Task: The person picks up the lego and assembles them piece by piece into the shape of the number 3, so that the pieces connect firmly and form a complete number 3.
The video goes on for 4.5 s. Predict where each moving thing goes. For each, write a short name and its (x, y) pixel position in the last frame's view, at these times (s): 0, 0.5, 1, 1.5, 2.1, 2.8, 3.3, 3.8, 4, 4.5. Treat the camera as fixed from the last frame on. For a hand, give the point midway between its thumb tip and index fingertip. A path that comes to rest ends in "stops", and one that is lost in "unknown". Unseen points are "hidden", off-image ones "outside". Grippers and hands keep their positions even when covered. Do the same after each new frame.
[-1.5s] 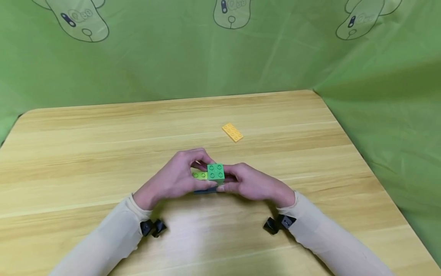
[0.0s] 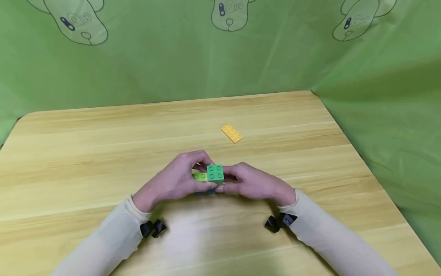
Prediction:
left hand: (226, 179) (227, 178) (219, 157) (222, 136) (238, 126) (240, 129) (242, 131) (238, 134) (237, 132) (233, 131)

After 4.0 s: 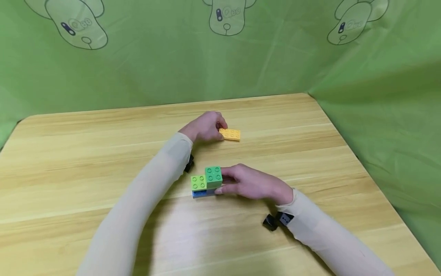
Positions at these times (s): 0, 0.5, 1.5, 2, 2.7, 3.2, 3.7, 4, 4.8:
yellow flat lego plate: (230, 134) (225, 131) (212, 131) (206, 135) (189, 140) (183, 143) (176, 144) (175, 146) (179, 155)
left hand: (235, 134) (231, 133) (218, 133) (211, 136) (195, 142) (188, 145) (181, 146) (179, 149) (181, 157)

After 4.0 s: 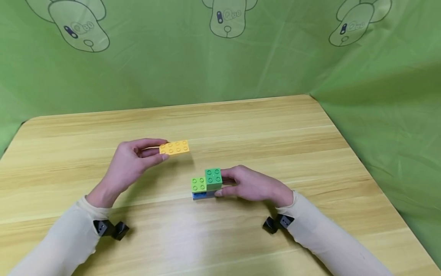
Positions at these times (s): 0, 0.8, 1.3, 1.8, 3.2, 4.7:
yellow flat lego plate: (174, 148) (178, 157) (182, 159) (195, 169) (206, 174) (206, 174)
left hand: (179, 150) (182, 159) (186, 162) (197, 172) (210, 177) (210, 177)
right hand: (223, 187) (222, 187) (223, 187) (222, 186) (222, 186) (222, 178)

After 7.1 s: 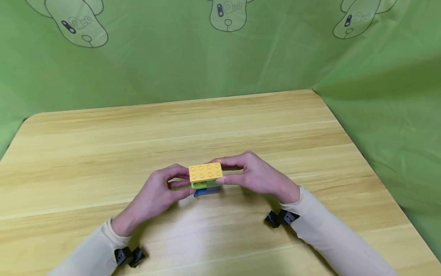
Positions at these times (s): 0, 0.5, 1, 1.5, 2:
yellow flat lego plate: (205, 172) (202, 163) (198, 141) (196, 131) (194, 134)
green and blue lego stack: (207, 186) (205, 183) (204, 170) (202, 159) (200, 158)
left hand: (206, 183) (204, 179) (200, 162) (199, 152) (196, 151)
right hand: (223, 172) (220, 166) (220, 140) (219, 130) (216, 134)

